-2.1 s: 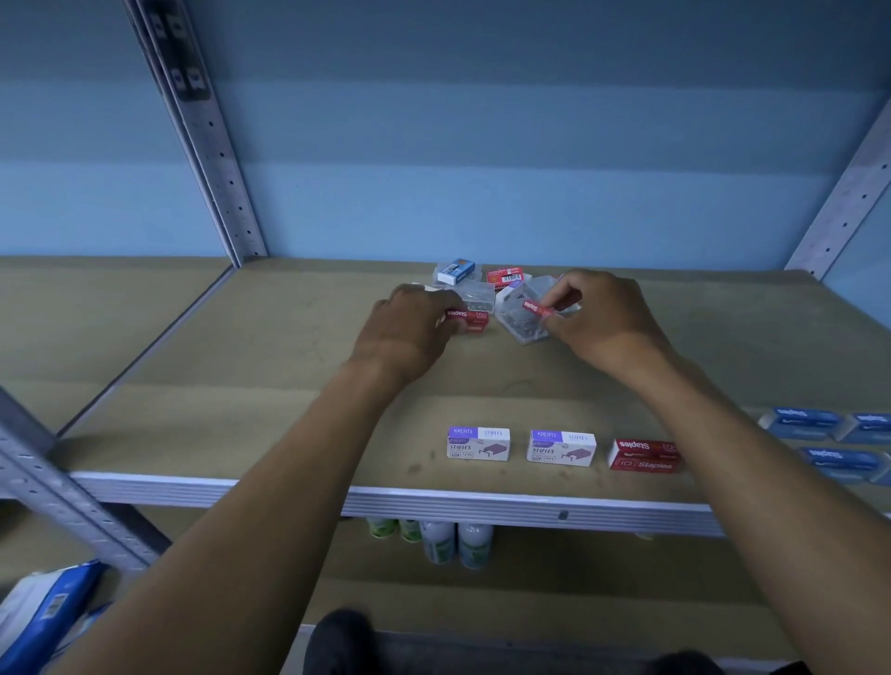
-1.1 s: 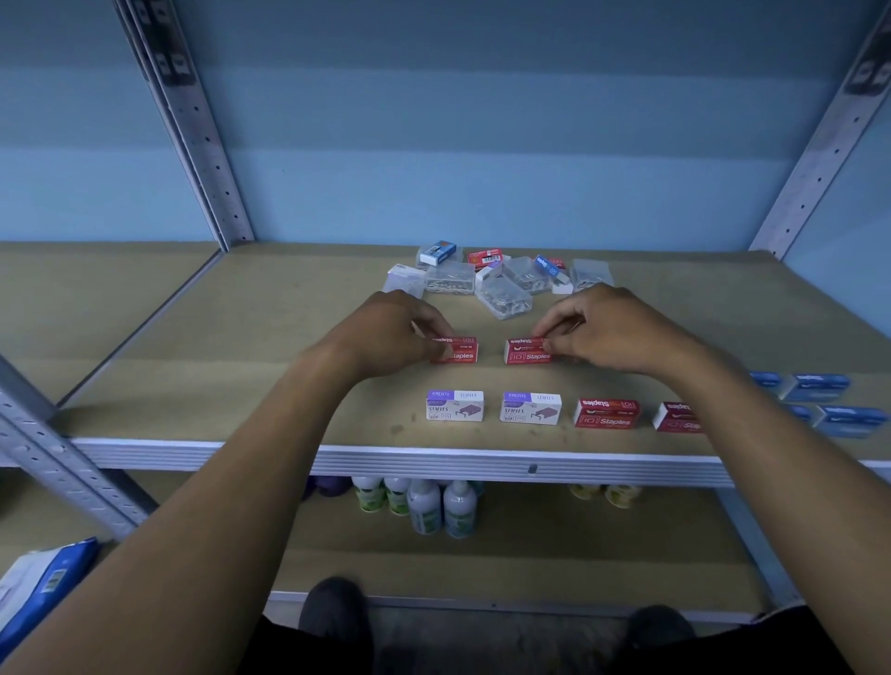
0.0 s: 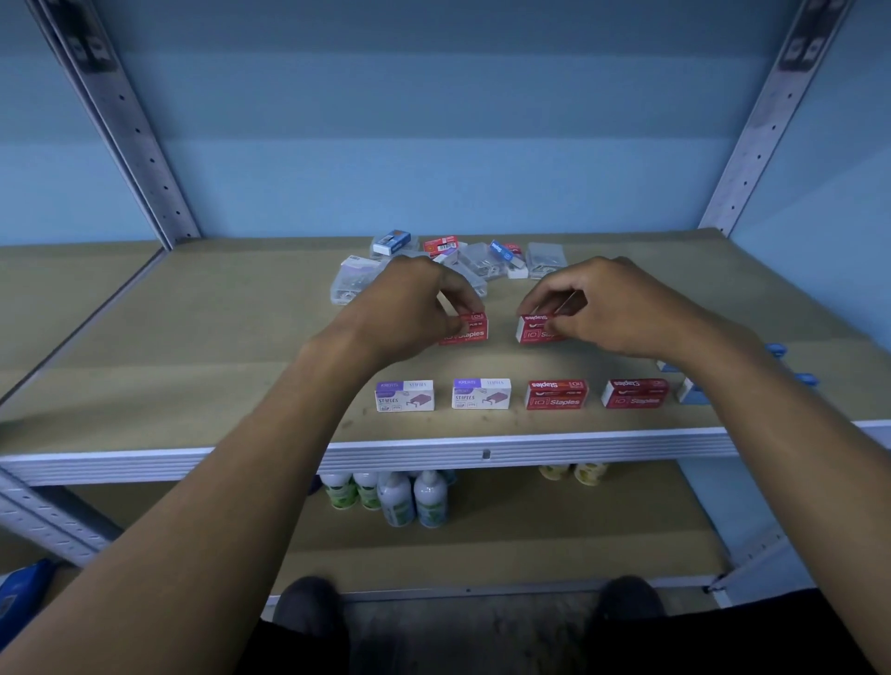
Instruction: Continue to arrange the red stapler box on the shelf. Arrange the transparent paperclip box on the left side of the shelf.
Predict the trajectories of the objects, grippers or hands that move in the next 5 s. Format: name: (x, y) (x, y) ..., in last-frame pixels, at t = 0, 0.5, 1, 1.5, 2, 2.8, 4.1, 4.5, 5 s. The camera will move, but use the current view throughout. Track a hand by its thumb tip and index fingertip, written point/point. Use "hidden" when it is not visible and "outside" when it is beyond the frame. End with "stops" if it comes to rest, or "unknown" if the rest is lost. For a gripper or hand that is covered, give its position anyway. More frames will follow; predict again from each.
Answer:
red staples box: (468, 328) (532, 337) (553, 358) stops
red staples box: (539, 328) (605, 341) (624, 359) (614, 360) stops
transparent paperclip box: (354, 280) (354, 280) (354, 280) (354, 280) (354, 280) (357, 276) (393, 314) (392, 332) (389, 330)
transparent paperclip box: (468, 276) (468, 276) (468, 276) (468, 276) (468, 276) (450, 280) (475, 314) stops
left hand: (456, 321)/(477, 310) (520, 331)/(543, 320) (548, 347)/(566, 339) (548, 354)/(561, 330) (441, 296)/(445, 290) (395, 310)/(369, 261) (388, 310)/(407, 297) (394, 306)/(405, 293) (382, 322)/(396, 300)
right hand: (553, 322)/(521, 315) (618, 333)/(587, 323) (633, 350)/(601, 339) (623, 353)/(602, 326) (571, 318)/(553, 311) (444, 315)/(444, 274) (483, 286)/(466, 302) (492, 280)/(471, 299) (472, 318)/(465, 290)

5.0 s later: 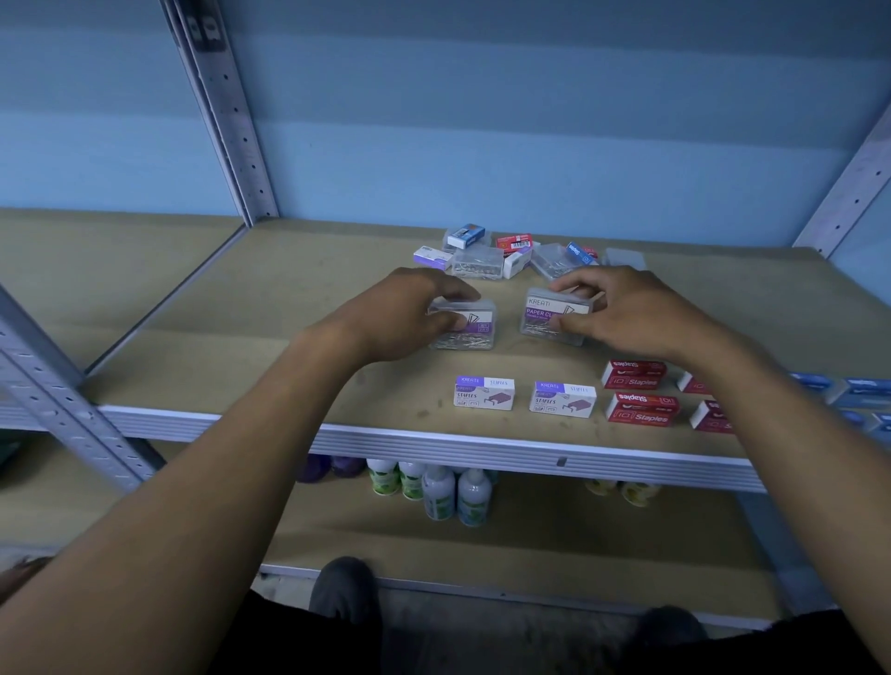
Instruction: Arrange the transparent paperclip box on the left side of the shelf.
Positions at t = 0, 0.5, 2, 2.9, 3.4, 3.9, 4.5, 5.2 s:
transparent paperclip box: (465, 324) (400, 303) (290, 361) (296, 354) stops
transparent paperclip box: (555, 316) (509, 307) (395, 364) (400, 372) stops
transparent paperclip box: (477, 262) (477, 262) (477, 262) (477, 262) (487, 280) (497, 299) (485, 304) (498, 307)
transparent paperclip box: (625, 259) (625, 259) (625, 259) (625, 259) (627, 269) (615, 313) (618, 313) (606, 311)
left hand: (462, 316)/(475, 294) (396, 291)/(418, 265) (295, 355)/(321, 318) (519, 286)/(499, 263) (561, 265)/(518, 257) (495, 310)/(490, 282) (484, 341)/(494, 293) (492, 274)/(492, 291)
right hand: (552, 320)/(546, 291) (516, 312)/(504, 283) (382, 378)/(378, 335) (596, 305)/(601, 256) (629, 304)/(615, 274) (618, 318)/(604, 303) (608, 343)/(593, 291) (580, 280)/(607, 289)

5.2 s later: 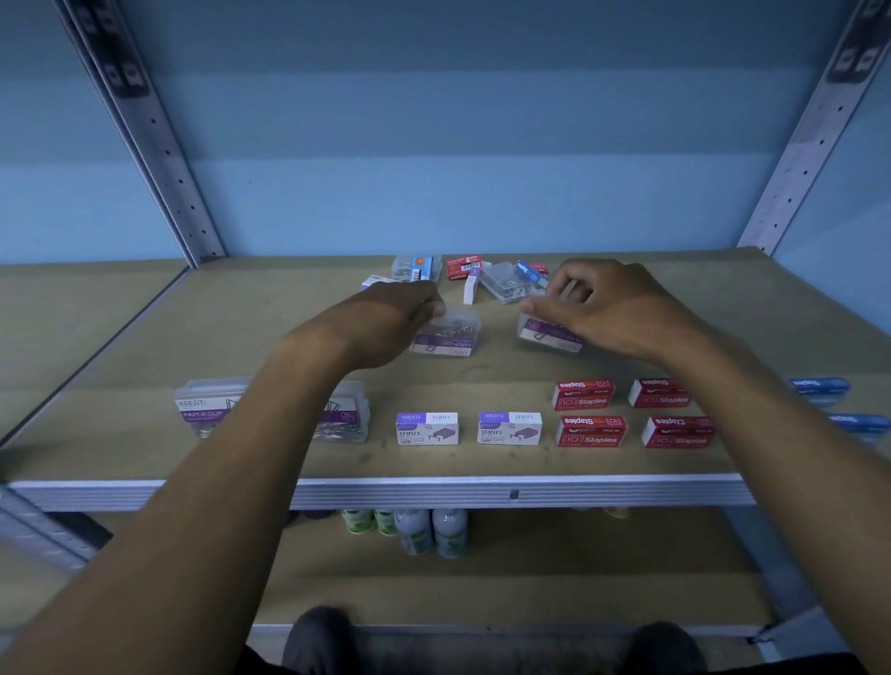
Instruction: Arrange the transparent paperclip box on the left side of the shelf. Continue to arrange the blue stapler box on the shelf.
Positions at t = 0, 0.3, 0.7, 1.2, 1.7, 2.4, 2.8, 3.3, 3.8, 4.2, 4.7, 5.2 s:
transparent paperclip box: (447, 333) (442, 339) (445, 336) (450, 324) (459, 341) (448, 336) (371, 315) (267, 338) (261, 357) (252, 355) stops
transparent paperclip box: (551, 330) (544, 339) (545, 335) (548, 318) (541, 341) (539, 335) (464, 317) (340, 346) (329, 356) (342, 356) stops
left hand: (433, 302)/(436, 318) (427, 310)/(430, 327) (451, 360)/(445, 300) (461, 340)/(459, 297) (466, 344)/(469, 296) (444, 337)/(452, 312) (368, 315)/(381, 284) (260, 334)/(279, 302) (254, 351)/(276, 325) (281, 335)/(286, 275) (419, 321)/(418, 280) (473, 303)/(454, 247)
right hand: (519, 302)/(550, 308) (505, 328)/(539, 328) (546, 360)/(543, 315) (547, 325)/(537, 275) (536, 341)/(518, 273) (543, 339)/(536, 310) (470, 322)/(464, 288) (348, 347)/(340, 315) (342, 359)/(333, 329) (347, 336)/(352, 310) (490, 331)/(482, 314) (520, 297)/(527, 257)

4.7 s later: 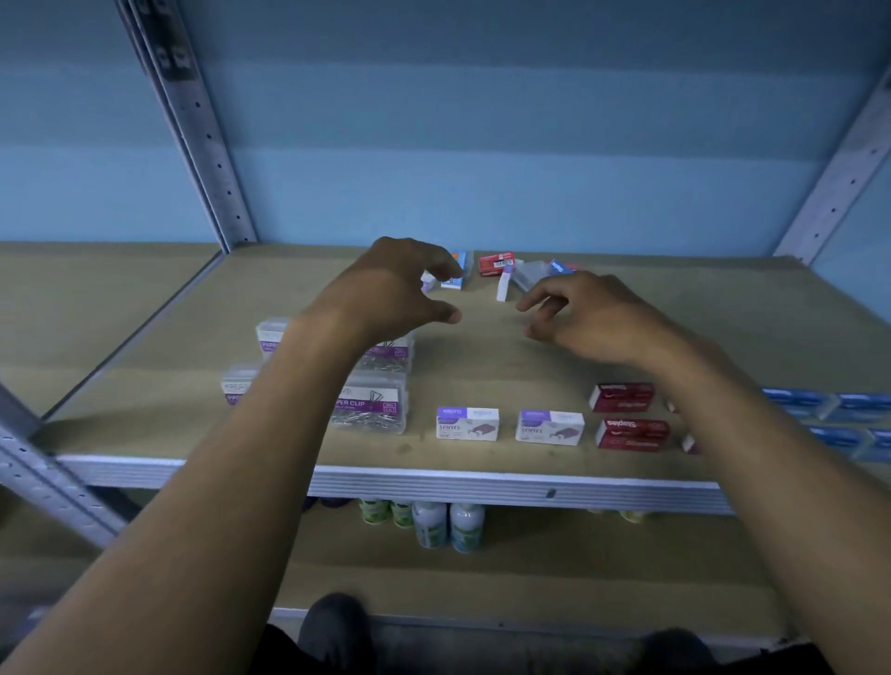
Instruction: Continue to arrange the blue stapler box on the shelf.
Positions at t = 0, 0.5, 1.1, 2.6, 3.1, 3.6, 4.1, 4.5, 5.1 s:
blue staples box: (455, 271) hidden hidden (501, 359) (500, 357) (496, 360) (493, 363) (490, 364) (508, 352)
blue staples box: (560, 269) (560, 269) hidden (574, 357) (574, 356) (574, 357) (574, 357) (574, 357) (583, 343)
left hand: (462, 315)/(460, 275) (511, 301)/(492, 243) (457, 285)/(462, 266) (491, 349)/(498, 339) (487, 351)/(495, 343) (484, 368)/(491, 346) (487, 383)/(497, 343) (489, 368)/(498, 348) (509, 350)/(516, 334)
right hand: (530, 329)/(521, 312) (557, 297)/(565, 257) (571, 295)/(551, 270) (579, 354)/(560, 338) (587, 363)/(575, 342) (589, 360)/(576, 345) (587, 359)/(573, 343) (573, 361)/(556, 336) (588, 346)/(554, 335)

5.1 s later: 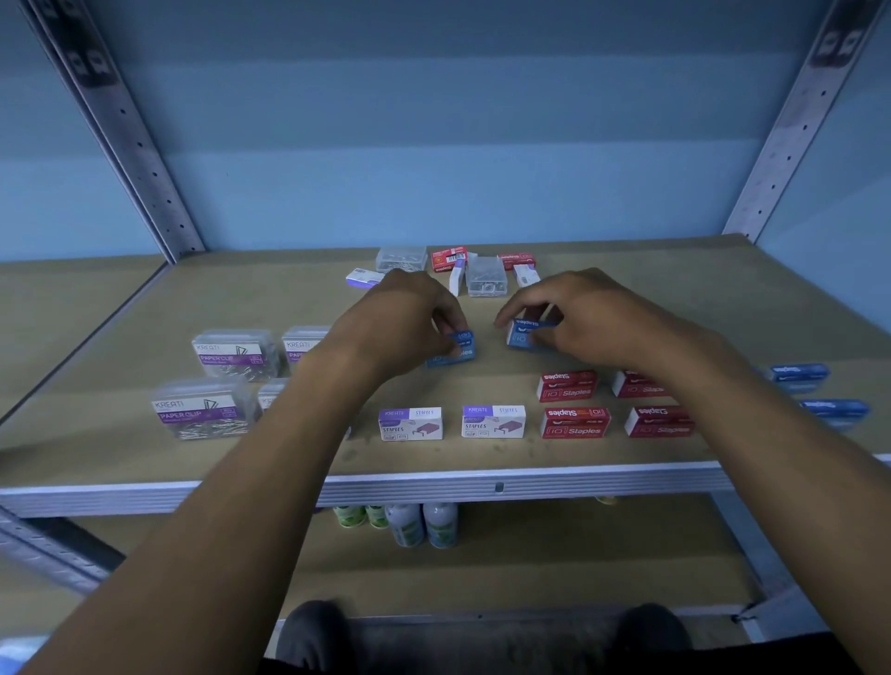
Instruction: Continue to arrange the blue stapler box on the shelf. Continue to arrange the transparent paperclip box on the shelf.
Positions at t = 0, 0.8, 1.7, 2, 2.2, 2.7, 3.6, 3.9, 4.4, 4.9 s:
blue staples box: (454, 348) (665, 330) (715, 348) (702, 347) stops
blue staples box: (526, 334) (736, 326) (761, 349) stops
transparent paperclip box: (401, 259) (401, 259) (401, 259) (401, 259) (401, 259) (401, 259) (425, 269) (425, 270) (446, 293) (459, 336)
transparent paperclip box: (486, 276) (486, 276) (486, 276) (486, 276) (486, 276) (486, 276) (487, 286) (490, 302) (513, 313) (541, 333)
left hand: (455, 346)/(461, 330) (657, 330)/(663, 314) (704, 348)/(707, 325) (659, 322)/(650, 296) (583, 313)/(573, 284) (455, 304)/(448, 260) (420, 289)/(416, 256) (422, 287)/(411, 260) (450, 296)/(437, 296) (460, 330)/(459, 319)
right hand: (533, 336)/(498, 328) (738, 333)/(713, 311) (768, 358)/(743, 336) (732, 320)/(717, 301) (684, 296)/(672, 281) (539, 303)/(524, 277) (483, 305)/(482, 291) (495, 312)/(500, 302) (528, 287)/(510, 289) (557, 300)/(541, 311)

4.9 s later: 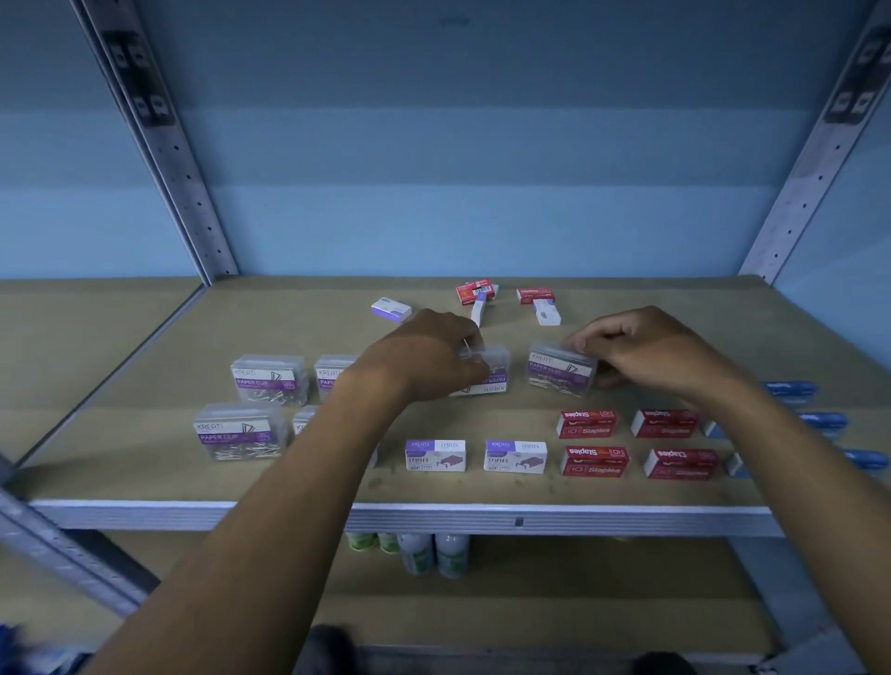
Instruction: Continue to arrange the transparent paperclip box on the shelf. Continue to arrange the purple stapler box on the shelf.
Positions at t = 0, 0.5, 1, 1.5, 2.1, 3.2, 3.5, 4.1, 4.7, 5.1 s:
transparent paperclip box: (483, 370) (489, 370) (487, 344) (469, 368) (376, 296) (293, 340) stops
transparent paperclip box: (561, 369) (560, 367) (562, 367) (561, 366) (483, 326) (360, 342) stops
left hand: (484, 365)/(482, 353) (490, 391)/(490, 356) (500, 359)/(503, 314) (472, 375)/(478, 346) (375, 306)/(382, 276) (292, 337)/(304, 314) (291, 331)/(299, 291) (428, 297)/(424, 268) (501, 329)/(498, 298) (494, 339)/(485, 317)
right hand: (577, 338)/(562, 349) (563, 369)/(556, 347) (565, 373)/(560, 348) (561, 376)/(555, 349) (477, 337)/(478, 311) (368, 344)/(363, 321) (366, 335)/(369, 301) (526, 322)/(517, 302) (529, 337)/(533, 309) (531, 344)/(541, 335)

